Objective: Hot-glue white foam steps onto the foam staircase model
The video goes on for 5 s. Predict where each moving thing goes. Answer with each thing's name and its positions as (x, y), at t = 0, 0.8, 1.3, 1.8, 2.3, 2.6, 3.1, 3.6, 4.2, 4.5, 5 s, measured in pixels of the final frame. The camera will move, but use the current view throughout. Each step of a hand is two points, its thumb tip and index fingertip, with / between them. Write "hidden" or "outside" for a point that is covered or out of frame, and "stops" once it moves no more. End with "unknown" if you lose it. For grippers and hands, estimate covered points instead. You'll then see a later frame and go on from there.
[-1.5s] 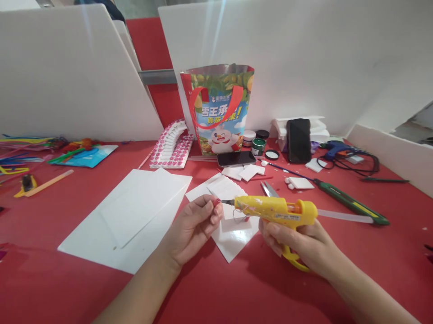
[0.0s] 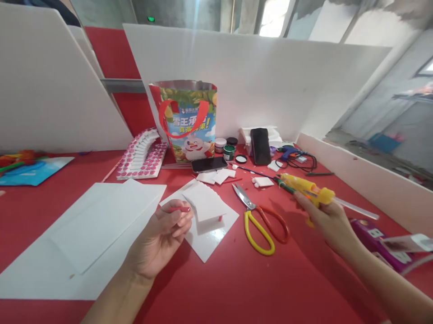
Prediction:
yellow hot glue gun: (308, 192) (303, 202) stops
short red support stick: (185, 210) (197, 240) (193, 231) (198, 227) (198, 225) (199, 225) stops
left hand: (183, 211)/(181, 208) (195, 240)/(193, 235) (194, 228)/(184, 220) (197, 224)/(192, 222) (202, 228)/(199, 225) (203, 229)/(200, 226) (203, 227)/(200, 224) (206, 227)/(203, 226) stops
right hand: (293, 194)/(297, 206) (304, 228)/(309, 225) (235, 206)/(225, 207) (225, 214)/(218, 202) (222, 216)/(215, 206) (221, 216)/(215, 206) (220, 216)/(214, 204) (218, 217)/(214, 205) stops

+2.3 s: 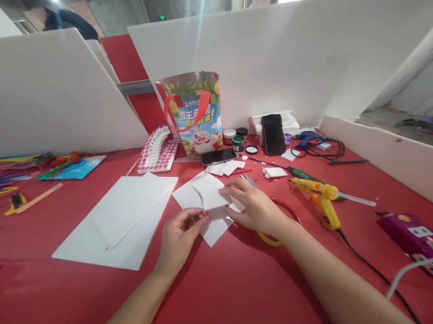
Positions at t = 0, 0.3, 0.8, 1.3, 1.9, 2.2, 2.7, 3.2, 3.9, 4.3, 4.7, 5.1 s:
left hand: (207, 216)/(205, 213) (208, 217)/(207, 215) (209, 215)/(206, 213) (212, 216)/(210, 215) (210, 216)/(210, 215) (211, 215)/(211, 215) (210, 214)/(210, 214) (210, 216)/(210, 214) (208, 213)/(212, 219) stops
right hand: (227, 206)/(221, 196) (226, 206)/(220, 196) (225, 206)/(219, 195) (223, 207)/(219, 196) (221, 207)/(220, 196) (220, 207)/(220, 196) (221, 207)/(220, 195) (224, 207)/(219, 194) (217, 211)/(203, 206) (217, 210)/(203, 206) stops

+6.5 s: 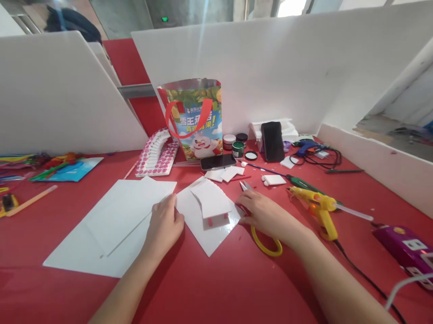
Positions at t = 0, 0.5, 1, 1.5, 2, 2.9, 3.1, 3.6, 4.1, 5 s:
short red support stick: (210, 222) (210, 222) (209, 203) (224, 173) (184, 199) hidden hidden hidden hidden hidden
white foam staircase model on base board: (209, 210) (206, 217) (188, 216) (211, 203) (209, 194) (210, 235) (209, 235) (212, 240) stops
scissors with yellow and red handles: (264, 236) (264, 236) (264, 236) (264, 236) (264, 236) (264, 236) (264, 236) (264, 236) (264, 236) (262, 214)
left hand: (176, 212)/(179, 197) (179, 198)/(174, 205) (157, 214)/(150, 221) (184, 221)/(180, 228) (188, 218)/(183, 215) (183, 203)/(181, 202) (185, 201)/(186, 203) (187, 205)/(188, 206) (188, 202)/(187, 203) (186, 199)/(189, 198)
right hand: (241, 219)/(238, 213) (245, 213)/(242, 217) (244, 185)/(240, 188) (236, 186)/(229, 195) (247, 200)/(232, 196) (232, 218)/(232, 210) (234, 212)/(234, 209) (235, 208)/(235, 215) (235, 213)/(235, 222) (267, 214)/(272, 215)

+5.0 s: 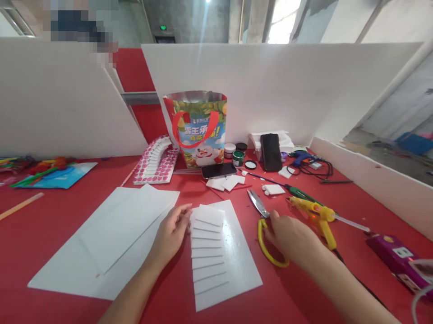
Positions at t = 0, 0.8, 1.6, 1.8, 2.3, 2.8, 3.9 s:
black smartphone: (219, 170) (219, 170) (219, 170) (219, 170) (212, 171) (212, 174) (144, 212)
right hand: (270, 224)/(275, 224) (255, 239)/(260, 249) (222, 191)/(222, 185) (218, 183)/(219, 177) (215, 177)/(214, 169) (220, 184)/(211, 169) (213, 179)/(213, 170)

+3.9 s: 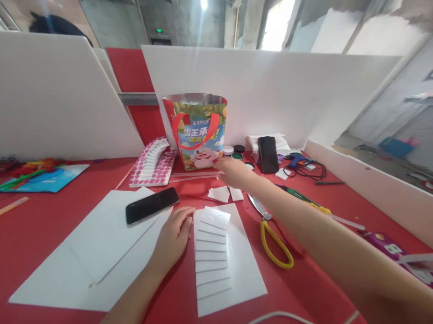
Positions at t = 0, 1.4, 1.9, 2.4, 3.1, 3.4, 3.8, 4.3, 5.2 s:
yellow hot glue gun: (322, 210) (322, 210) (322, 210) (324, 214) (242, 204) (242, 213) (241, 213) (241, 212) (237, 215)
foam step with black print: hidden (216, 236) (174, 215) (169, 208) (186, 209) (192, 215) (197, 223) (198, 223) (196, 220)
left hand: (190, 216)/(195, 211) (208, 237)/(215, 222) (166, 195)/(180, 197) (164, 197)/(180, 197) (182, 203)/(192, 202) (188, 212)/(197, 210) (193, 216)/(201, 212) (193, 218)/(205, 214) (192, 215)/(202, 214)
right hand: (212, 181)/(211, 173) (228, 228)/(214, 242) (332, 245)/(329, 236) (309, 225)/(313, 230) (235, 214)/(230, 224) (234, 224)/(231, 234) (232, 226)/(230, 233) (231, 224)/(236, 236) (228, 226)/(235, 239)

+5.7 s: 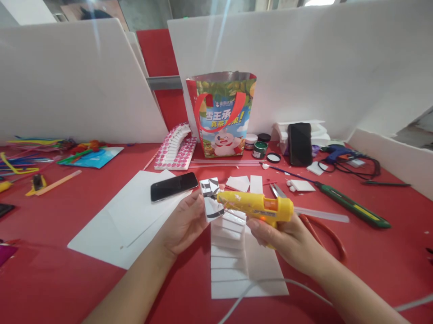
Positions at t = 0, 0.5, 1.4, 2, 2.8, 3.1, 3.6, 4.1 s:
yellow hot glue gun: (259, 207) (256, 210) (252, 213) (273, 200) (271, 201) (268, 202) (264, 204) (260, 208)
foam step with black print: (212, 199) (207, 195) (199, 188) (216, 206) (217, 207) (216, 206) (211, 201) (207, 196)
left hand: (209, 195)/(218, 191) (206, 194)/(210, 189) (195, 183)/(201, 170) (210, 200)/(221, 199) (211, 203)/(221, 199) (211, 202)/(221, 198) (208, 197)/(220, 194) (203, 193)/(209, 193)
right hand: (248, 220)/(257, 234) (246, 224)/(256, 236) (246, 229)/(247, 237) (259, 212)/(257, 222) (258, 214)/(259, 223) (256, 214)/(261, 227) (254, 217)/(257, 230) (249, 220)/(256, 230)

